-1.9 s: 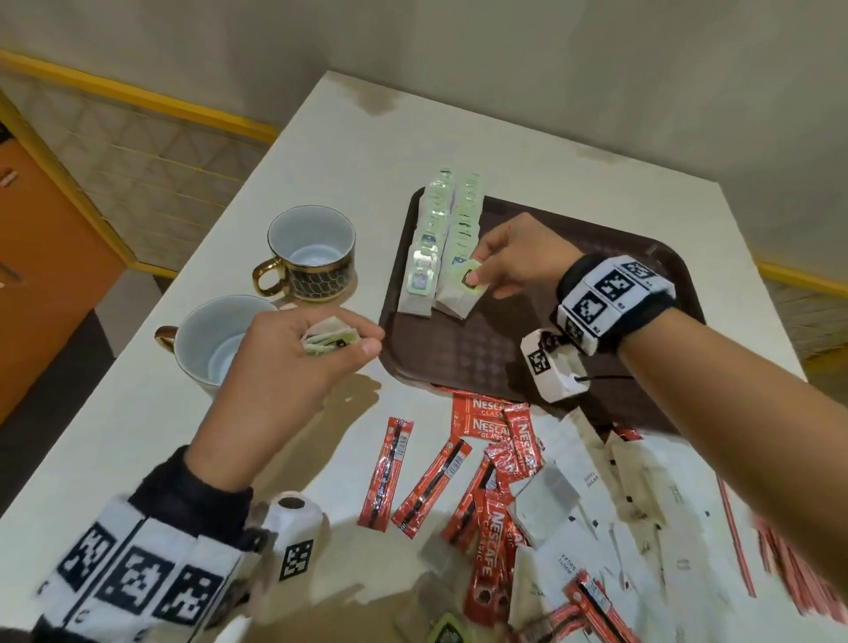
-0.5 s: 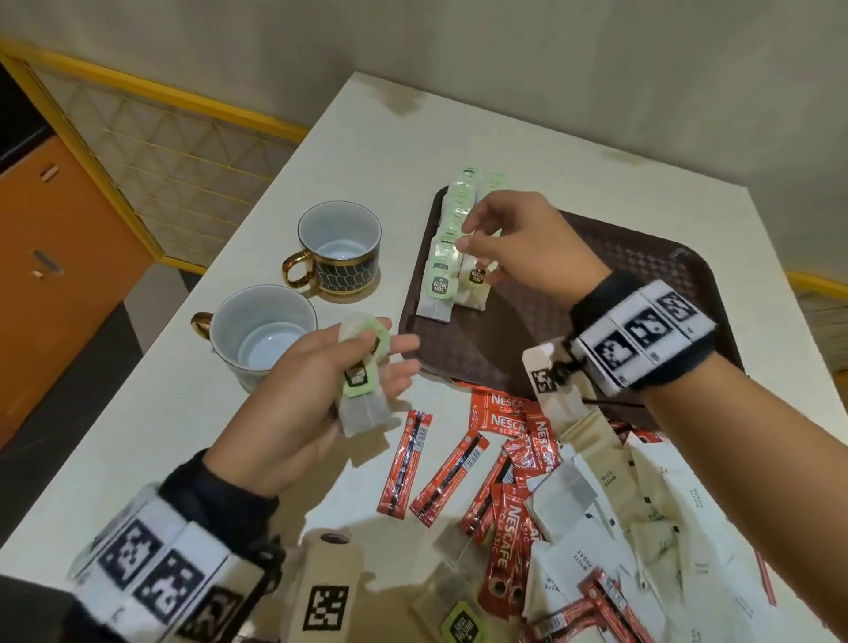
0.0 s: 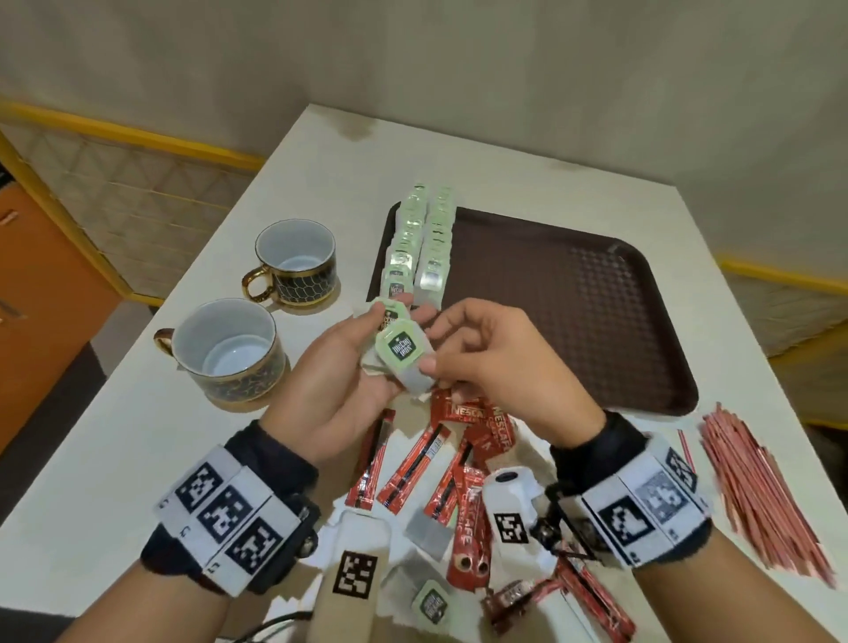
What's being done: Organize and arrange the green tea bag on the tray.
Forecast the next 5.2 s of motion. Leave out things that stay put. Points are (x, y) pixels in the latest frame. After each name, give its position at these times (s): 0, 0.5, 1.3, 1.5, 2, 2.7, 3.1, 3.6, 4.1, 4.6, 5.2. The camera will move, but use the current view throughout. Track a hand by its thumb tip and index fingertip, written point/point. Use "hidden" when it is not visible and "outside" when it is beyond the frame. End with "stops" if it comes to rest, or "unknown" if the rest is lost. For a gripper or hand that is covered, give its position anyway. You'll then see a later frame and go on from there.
green tea bag: (404, 351) (432, 297) (425, 291) (424, 294) (418, 299) (425, 309) stops
green tea bag: (384, 318) (354, 350) (374, 346) (376, 345) (348, 353) (378, 352) (395, 342) (387, 312) (389, 305) (392, 313) (392, 313)
left hand: (385, 302)/(419, 293) (353, 323)/(374, 315) (373, 326)/(378, 313) (374, 326)/(378, 314) (353, 320)/(372, 309) (400, 357)/(378, 328) (397, 352)/(372, 313) (379, 385)/(398, 351) (392, 388)/(402, 341) (378, 381)/(395, 354) (432, 592)/(422, 519)
right hand: (422, 364)/(432, 345) (442, 309)/(446, 303) (433, 295)/(445, 285) (439, 281)/(454, 278) (433, 308)/(434, 295) (391, 321)/(390, 316) (395, 346)/(397, 334) (397, 326)/(408, 305) (397, 316)/(407, 287) (409, 302)/(414, 278) (435, 546)/(423, 525)

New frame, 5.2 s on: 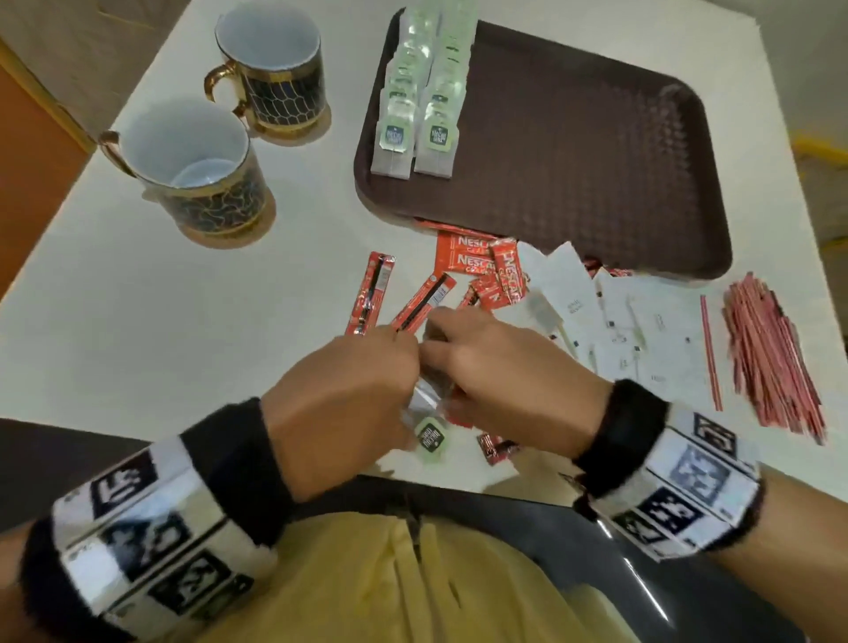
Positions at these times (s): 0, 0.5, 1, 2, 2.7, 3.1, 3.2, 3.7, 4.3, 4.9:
green tea bag: (427, 424) (404, 378) (466, 247) (421, 245) (427, 256) (492, 258) (474, 258) (414, 248) (427, 264) (426, 208)
green tea bag: (435, 371) (473, 306) (438, 279) (546, 207) (410, 203) (487, 187) (461, 192) (393, 182) (409, 207) hidden
green tea bag: hidden hidden hidden (525, 329) (516, 312) (523, 214) (501, 222) (432, 207) (457, 230) (545, 190)
left hand: (429, 424)/(421, 363) (390, 387)/(383, 373) (473, 266)/(492, 263) (445, 173)/(468, 204) (449, 216)/(473, 209) (567, 190)/(560, 214) (529, 217)/(537, 219) (457, 195)/(473, 194) (464, 220)/(477, 219) (449, 209)/(471, 202)
right hand: (433, 385)/(422, 367) (473, 305)/(471, 307) (475, 298)/(456, 272) (572, 222)/(565, 232) (505, 335)/(529, 298) (506, 240)/(522, 179) (535, 258)/(550, 170) (542, 320)/(544, 301) (514, 235)/(516, 228) (573, 193)/(576, 185)

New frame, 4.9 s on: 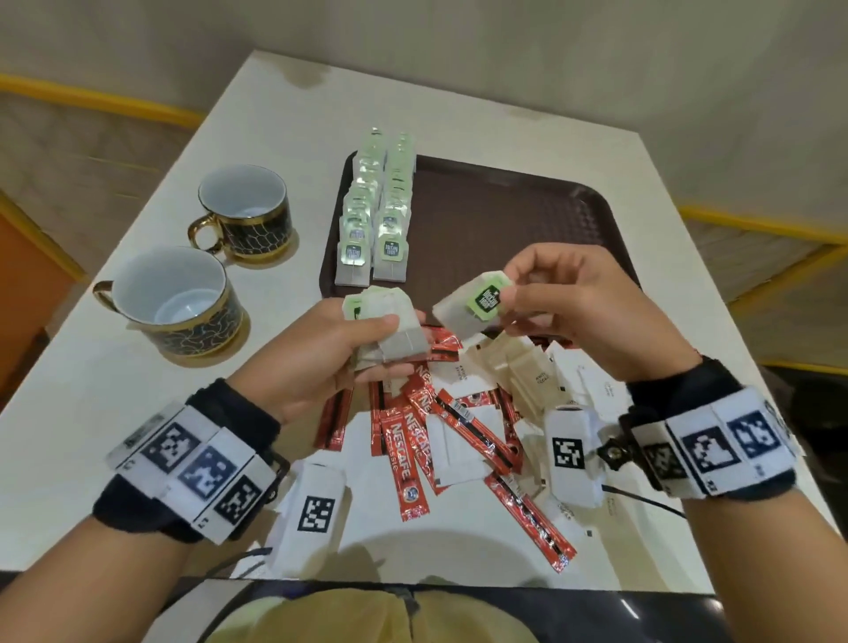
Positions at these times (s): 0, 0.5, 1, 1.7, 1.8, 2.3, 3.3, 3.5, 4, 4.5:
green tea bag: (382, 322) (391, 300) (358, 298) (310, 281) (313, 277) (273, 283) (256, 291) (279, 298) (320, 287) (351, 278)
green tea bag: (474, 302) (429, 298) (412, 310) (383, 300) (380, 306) (401, 266) (350, 268) (344, 278) hidden hidden
green tea bag: hidden hidden hidden hidden hidden hidden hidden hidden (338, 273) (389, 251)
left hand: (401, 321)/(420, 311) (425, 293)/(414, 300) (410, 301)/(407, 296) (368, 290)/(357, 288) (366, 286)/(362, 284) (317, 281)/(325, 281) (298, 288)/(292, 275) (302, 310)/(298, 281) (336, 285)/(333, 277) (367, 257)/(369, 262)
right hand: (498, 301)/(499, 296) (435, 299)/(441, 304) (418, 291)/(414, 297) (381, 286)/(385, 283) (369, 285)/(374, 285) (391, 254)/(399, 251) (353, 272)/(350, 250) (354, 270)/(347, 272) (350, 272)/(347, 262) (391, 249)/(390, 245)

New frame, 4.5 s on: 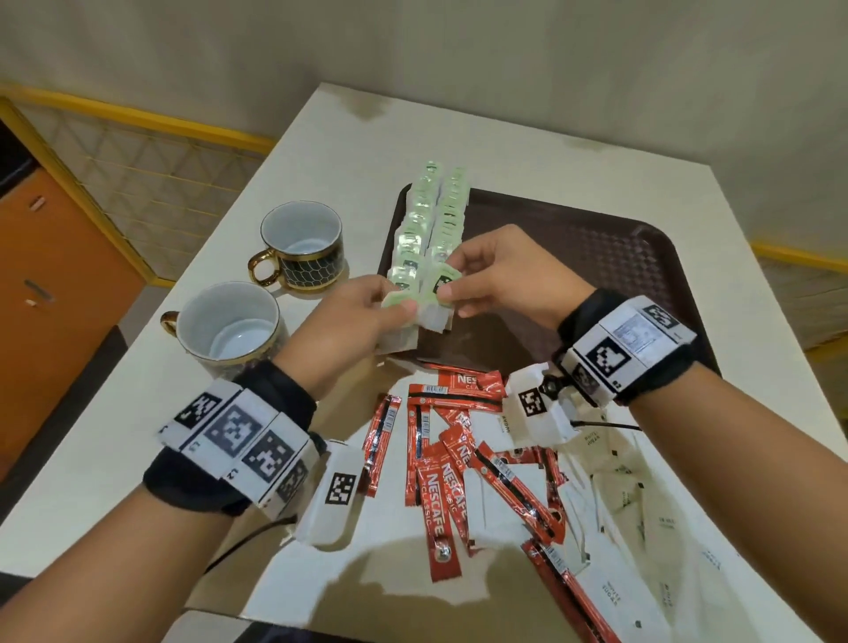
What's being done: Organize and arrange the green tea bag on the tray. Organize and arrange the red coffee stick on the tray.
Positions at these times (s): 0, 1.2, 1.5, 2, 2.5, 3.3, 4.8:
green tea bag: (437, 294) (434, 313) (430, 316) (438, 312) stops
bunch of red coffee sticks: (435, 471) (435, 471) (435, 471) (435, 471) (435, 471) (432, 484) (373, 480)
left hand: (415, 302)/(417, 306) (392, 306)/(412, 280) (405, 322)/(403, 291) (407, 293)/(399, 265) (392, 242)/(396, 253) (423, 440)/(396, 409) (399, 378)/(418, 354)
right hand: (439, 293)/(439, 287) (435, 324)/(441, 305) (440, 321)/(435, 309) (462, 275)/(459, 279) (460, 247)/(449, 247) (420, 436)/(430, 413) (386, 457)/(374, 443)

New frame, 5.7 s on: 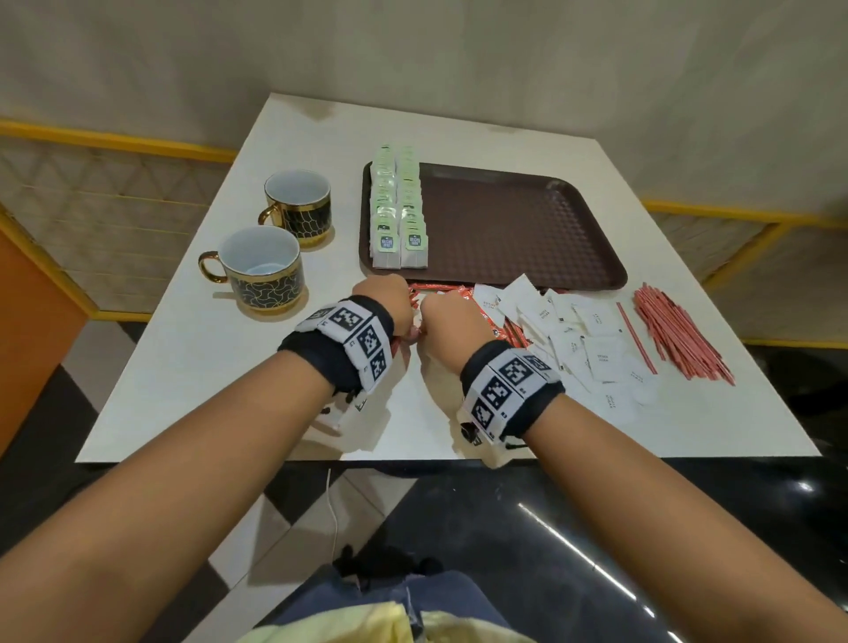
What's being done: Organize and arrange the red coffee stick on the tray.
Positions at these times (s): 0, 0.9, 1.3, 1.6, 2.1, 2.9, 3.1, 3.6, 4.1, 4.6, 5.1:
bunch of red coffee sticks: (411, 325) (446, 271) (438, 289) (403, 274) (398, 274) (429, 285) (435, 288) (395, 278) (386, 266) (369, 264) (389, 262)
red coffee stick: (543, 412) (543, 412) (543, 412) (543, 412) (516, 385) (514, 246) (482, 233) (446, 277) hidden hidden hidden
red coffee stick: hidden hidden hidden hidden hidden hidden hidden hidden (488, 332) (484, 293) (489, 256)
left hand: (414, 335)/(395, 318) (501, 226)/(470, 248) (488, 265)/(483, 271) (444, 259)/(448, 251) (432, 245)/(433, 252) (474, 260)/(465, 258) (483, 272)/(475, 264) (431, 260)/(434, 264) (420, 258)/(415, 250) (405, 254)/(404, 241) (428, 244)/(424, 244)
right hand: (424, 326)/(425, 325) (468, 271)/(438, 258) (462, 293)/(461, 254) (520, 306)/(510, 280) (526, 391)/(519, 378) (505, 284)/(506, 274) (469, 269)/(469, 260) (464, 277)/(456, 273) (486, 334)/(506, 341) (505, 313)/(508, 316) (509, 256)/(491, 264)

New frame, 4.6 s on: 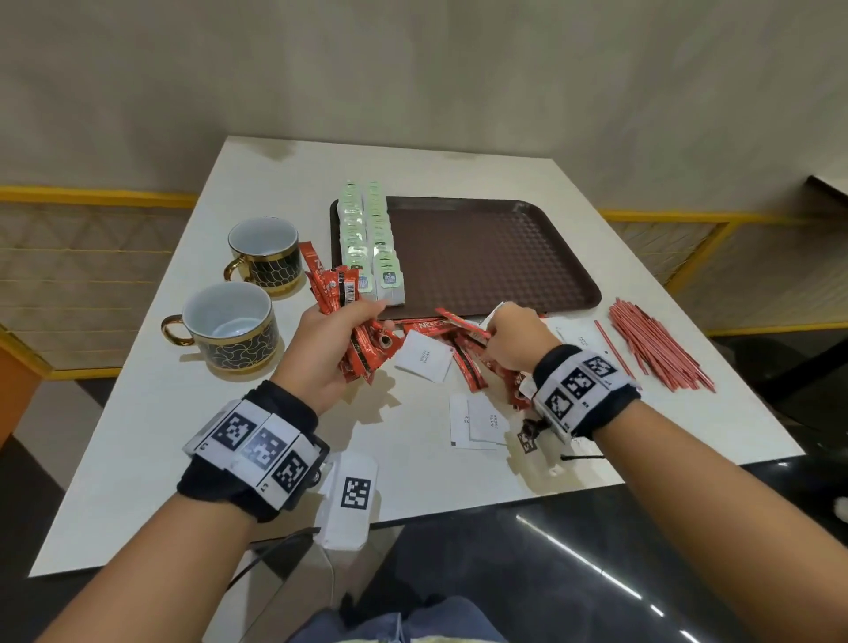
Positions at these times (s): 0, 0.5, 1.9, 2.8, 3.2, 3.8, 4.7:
bunch of red coffee sticks: (347, 313) (368, 309) (384, 236) (399, 231) (392, 226) (376, 272) (324, 356)
red coffee stick: (466, 327) (469, 295) (444, 190) (437, 189) (417, 184) (439, 190) (406, 206)
red coffee stick: hidden hidden hidden (431, 231) (435, 212) (443, 194) (408, 217)
left hand: (383, 301)/(381, 286) (407, 291)/(402, 288) (406, 216)/(413, 210) (434, 219)/(419, 196) (418, 207)/(407, 191) (403, 244)/(393, 244) (298, 326)/(322, 362)
right hand: (489, 346)/(493, 348) (489, 293)/(471, 302) (443, 196)/(421, 196) (440, 189)/(432, 190) (446, 202)/(443, 206) (449, 195)/(449, 191) (421, 200)/(412, 201)

